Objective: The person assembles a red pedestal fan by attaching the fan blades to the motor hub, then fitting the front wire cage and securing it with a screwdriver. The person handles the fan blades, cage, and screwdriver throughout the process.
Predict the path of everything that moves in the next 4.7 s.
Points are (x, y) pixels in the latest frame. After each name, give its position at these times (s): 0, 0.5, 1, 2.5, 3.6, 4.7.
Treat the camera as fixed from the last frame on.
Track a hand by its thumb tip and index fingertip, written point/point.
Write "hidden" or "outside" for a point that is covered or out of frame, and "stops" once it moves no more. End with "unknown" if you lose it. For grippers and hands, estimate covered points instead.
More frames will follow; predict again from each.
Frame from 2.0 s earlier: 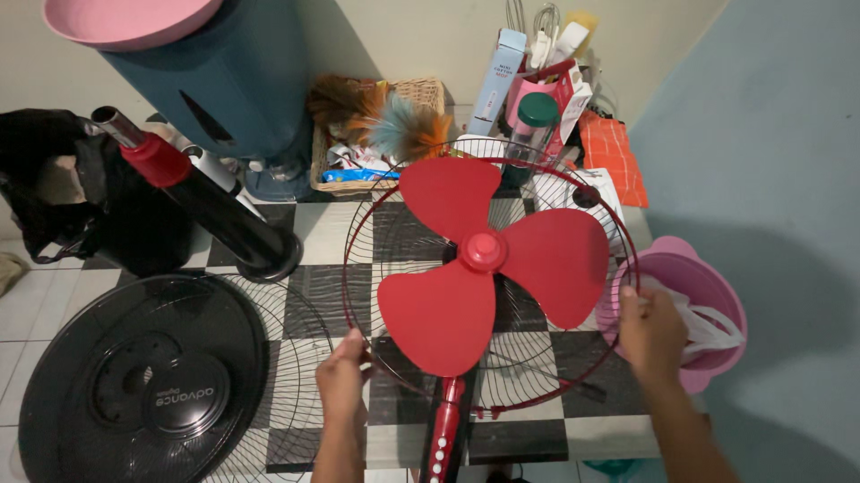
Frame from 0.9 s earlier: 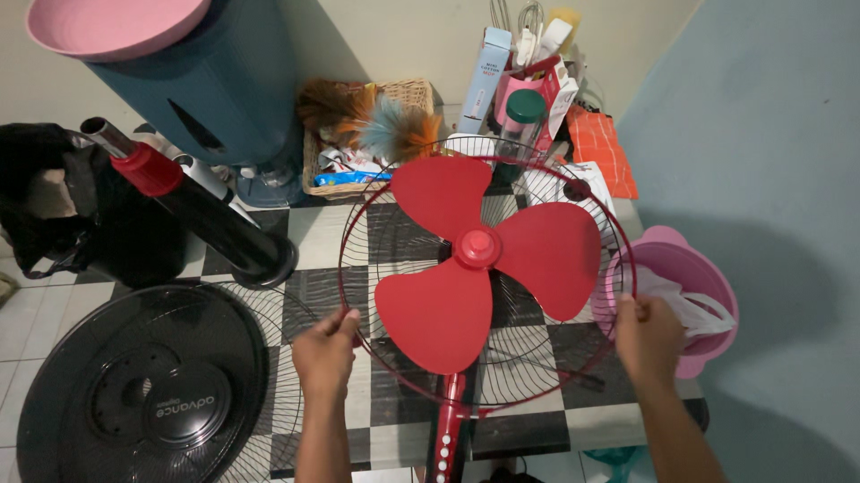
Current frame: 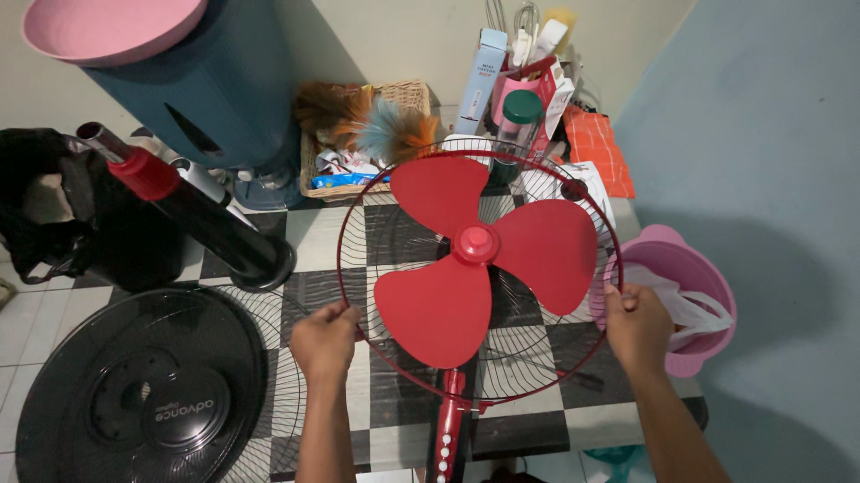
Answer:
red plastic cage rim ring: (480, 278) (476, 284) (462, 286) (462, 275) stops
fan head with red blades and rear wire cage: (474, 244) (474, 244) (474, 244) (473, 255) (476, 261) (477, 265)
left hand: (355, 310)/(347, 304) (348, 308)/(337, 302) (345, 315)/(338, 312) stops
right hand: (609, 292)/(619, 295) (604, 287)/(621, 291) (435, 176)/(435, 159) (423, 143)/(425, 139) (468, 150)/(461, 146) (479, 159)/(474, 148)

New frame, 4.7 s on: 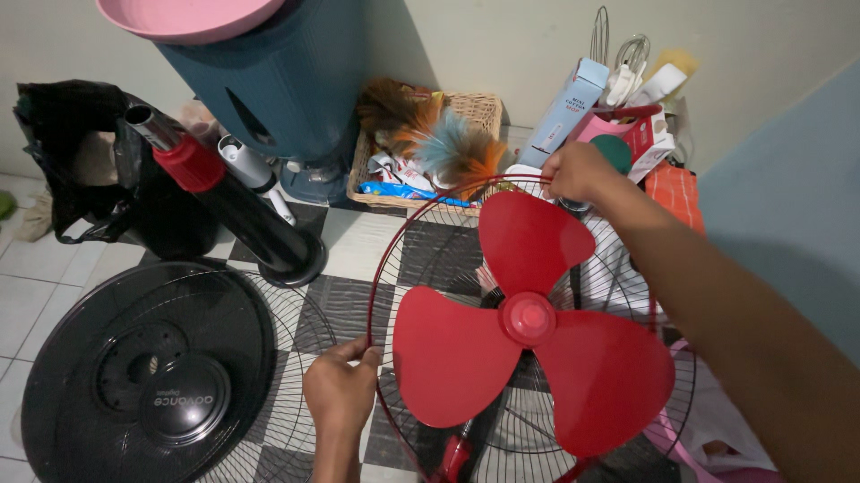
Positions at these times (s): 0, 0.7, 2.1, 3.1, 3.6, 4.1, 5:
red plastic cage rim ring: (513, 331) (523, 340) (529, 348) (508, 344) (500, 343) (516, 336) (509, 334)
fan head with red blades and rear wire cage: (527, 318) (525, 319) (528, 310) (523, 308) (516, 305) stops
left hand: (374, 348)/(363, 340) (372, 350)/(361, 342) (382, 351)/(370, 343) (383, 383)/(374, 378) (387, 398)/(377, 394) (387, 395)/(378, 396) (378, 387)/(373, 386)
right hand: (549, 197)/(546, 183) (616, 226)/(627, 228) (625, 225)/(629, 215) (684, 342)/(676, 322) (654, 328)/(660, 318) (681, 316)/(692, 316) (679, 333)/(678, 323)

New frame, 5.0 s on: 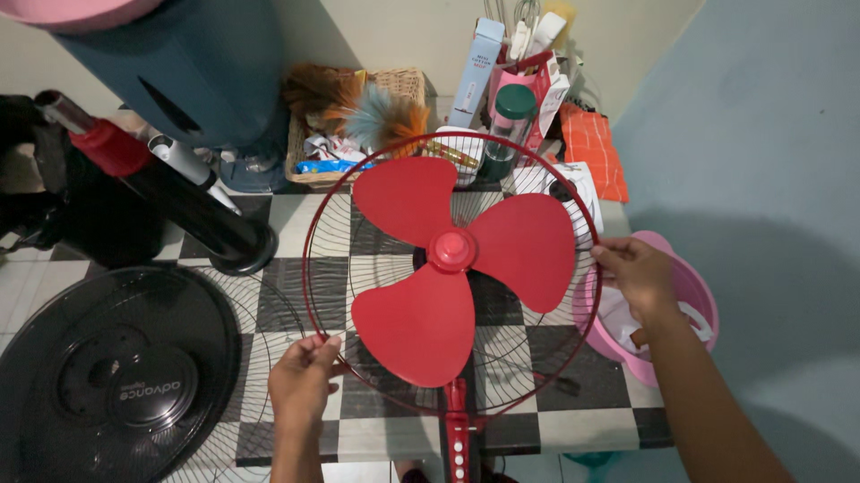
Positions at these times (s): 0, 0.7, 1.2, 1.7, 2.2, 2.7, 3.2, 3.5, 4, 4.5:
left hand: (335, 340)/(332, 343) (334, 330)/(323, 331) (320, 303)/(308, 304) (323, 222)/(312, 221) (372, 155)/(374, 154) (380, 149)/(376, 149) (388, 149)/(381, 153) (388, 152)/(380, 149) (383, 151)/(373, 153) (374, 160)/(369, 158)

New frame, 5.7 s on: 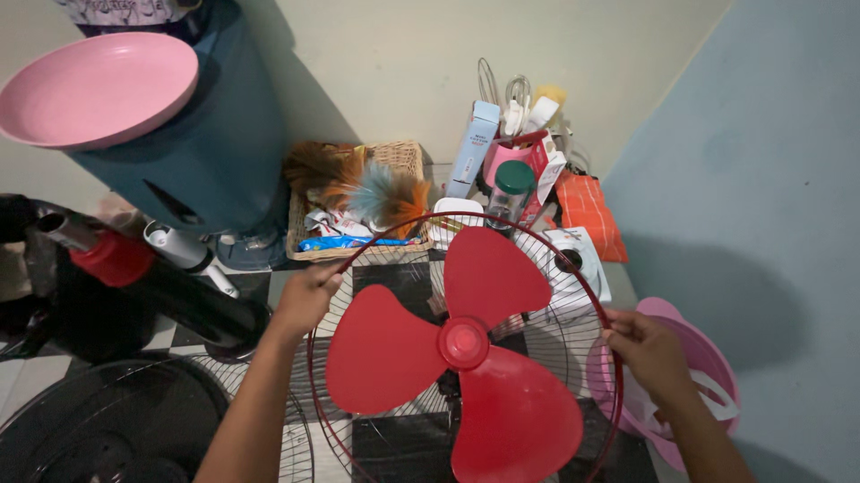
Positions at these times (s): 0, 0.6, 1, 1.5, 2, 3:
left hand: (340, 279)/(344, 263) (325, 308)/(326, 298) (319, 345)/(318, 330) (328, 406)/(316, 391) outside/(395, 472) outside

